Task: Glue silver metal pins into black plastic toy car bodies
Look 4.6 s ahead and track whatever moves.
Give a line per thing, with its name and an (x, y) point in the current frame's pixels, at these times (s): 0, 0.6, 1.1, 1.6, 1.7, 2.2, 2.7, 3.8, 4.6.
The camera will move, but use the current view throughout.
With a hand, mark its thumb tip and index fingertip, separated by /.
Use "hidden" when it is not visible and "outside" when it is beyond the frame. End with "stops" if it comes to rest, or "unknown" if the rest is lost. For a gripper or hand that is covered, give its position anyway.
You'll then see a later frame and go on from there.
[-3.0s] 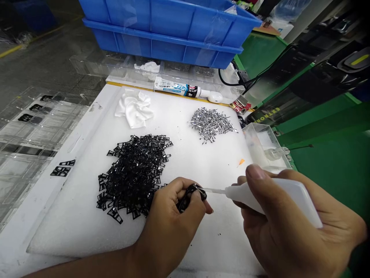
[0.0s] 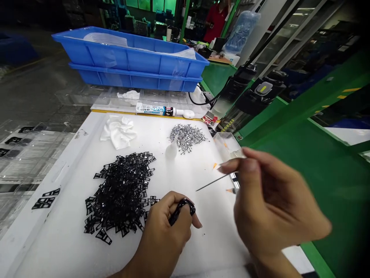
black toy car body: (182, 209) (181, 208) (181, 208) (179, 207) (180, 209) (181, 207) (190, 208) (194, 210) (193, 209)
thin metal rod: (215, 181) (204, 190) (205, 192) hidden hidden hidden hidden hidden hidden
clear syringe with orange tip: (233, 191) (233, 191) (233, 191) (233, 191) (233, 191) (253, 196) hidden (202, 187) (202, 189)
left hand: (192, 201)/(195, 214) (190, 200)/(195, 217) (188, 200)/(192, 217) (188, 200)/(189, 219) (189, 201)/(189, 221) (187, 198)/(189, 217) (185, 195)/(193, 188) (189, 197)/(193, 186) (186, 197)/(190, 184)
right hand: (247, 165)/(255, 147) (223, 175)/(231, 160) (218, 175)/(224, 160) (310, 135)/(311, 123) (295, 127)/(296, 125) (255, 203)/(251, 181) (276, 166)/(247, 160) (233, 161)/(228, 177) (240, 164)/(234, 180)

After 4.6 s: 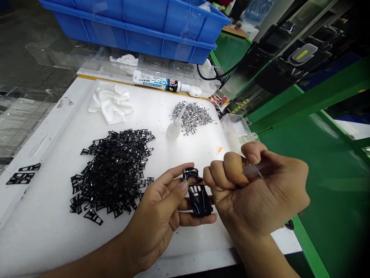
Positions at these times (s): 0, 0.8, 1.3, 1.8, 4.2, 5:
clear syringe with orange tip: (246, 171) (251, 150) (255, 179) (247, 182) (227, 157) (227, 157)
small black plastic window frame: hidden hidden hidden hidden (221, 197) (198, 194)
left hand: (190, 180)/(194, 166) (188, 175)/(188, 162) (190, 178)/(192, 162) (188, 177)/(191, 162) (197, 183)/(197, 169) (196, 184)/(195, 167)
right hand: (264, 145)/(256, 164) (285, 133)/(262, 140) (282, 150)/(257, 161) (269, 153)/(250, 170) (231, 221)/(234, 205) (219, 212)/(204, 197)

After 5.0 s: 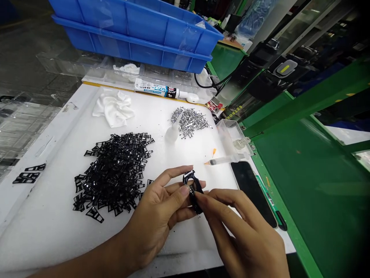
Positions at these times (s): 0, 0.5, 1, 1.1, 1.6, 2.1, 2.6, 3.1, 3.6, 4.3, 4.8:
black toy car body: (194, 192) (196, 188) (207, 203) (214, 209) (216, 225) (215, 226) (208, 216) (217, 235) (212, 227) (212, 225) (212, 224)
left hand: (192, 183)/(192, 169) (192, 184)/(188, 167) (208, 209)/(212, 200) (209, 214)/(213, 212) (218, 230)/(210, 234) (216, 225)/(199, 226) (209, 218)/(200, 197) (223, 246)/(216, 204) (221, 239)/(216, 203) (220, 234)/(218, 207) (217, 230)/(214, 198)
right hand: (214, 209)/(200, 196) (216, 206)/(210, 187) (217, 208)/(224, 196) (222, 213)/(230, 199) (226, 237)/(220, 224) (224, 231)/(227, 237) (217, 239)/(223, 218) (236, 236)/(231, 237) (228, 231)/(221, 229) (229, 226)/(235, 237) (229, 230)/(222, 226)

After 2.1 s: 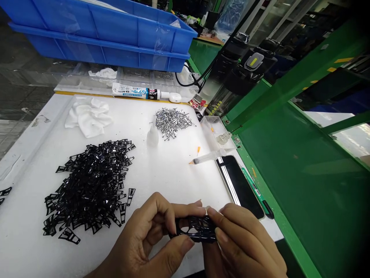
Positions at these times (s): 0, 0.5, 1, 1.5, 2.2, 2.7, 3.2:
black toy car body: (195, 229) (187, 220) (196, 239) (193, 230) (191, 229) (192, 227) (191, 226)
left hand: (191, 231)/(175, 233) (184, 224)/(176, 202) (199, 251)/(195, 206) (197, 244)/(195, 205) (196, 239)/(198, 208) (193, 234)/(193, 199) (192, 235)/(196, 204)
right hand: (210, 230)/(208, 239) (200, 241)/(203, 220) (215, 237)/(210, 239) (211, 231)/(204, 230) (210, 226)/(212, 239) (211, 230)/(203, 228) (207, 224)/(199, 223)

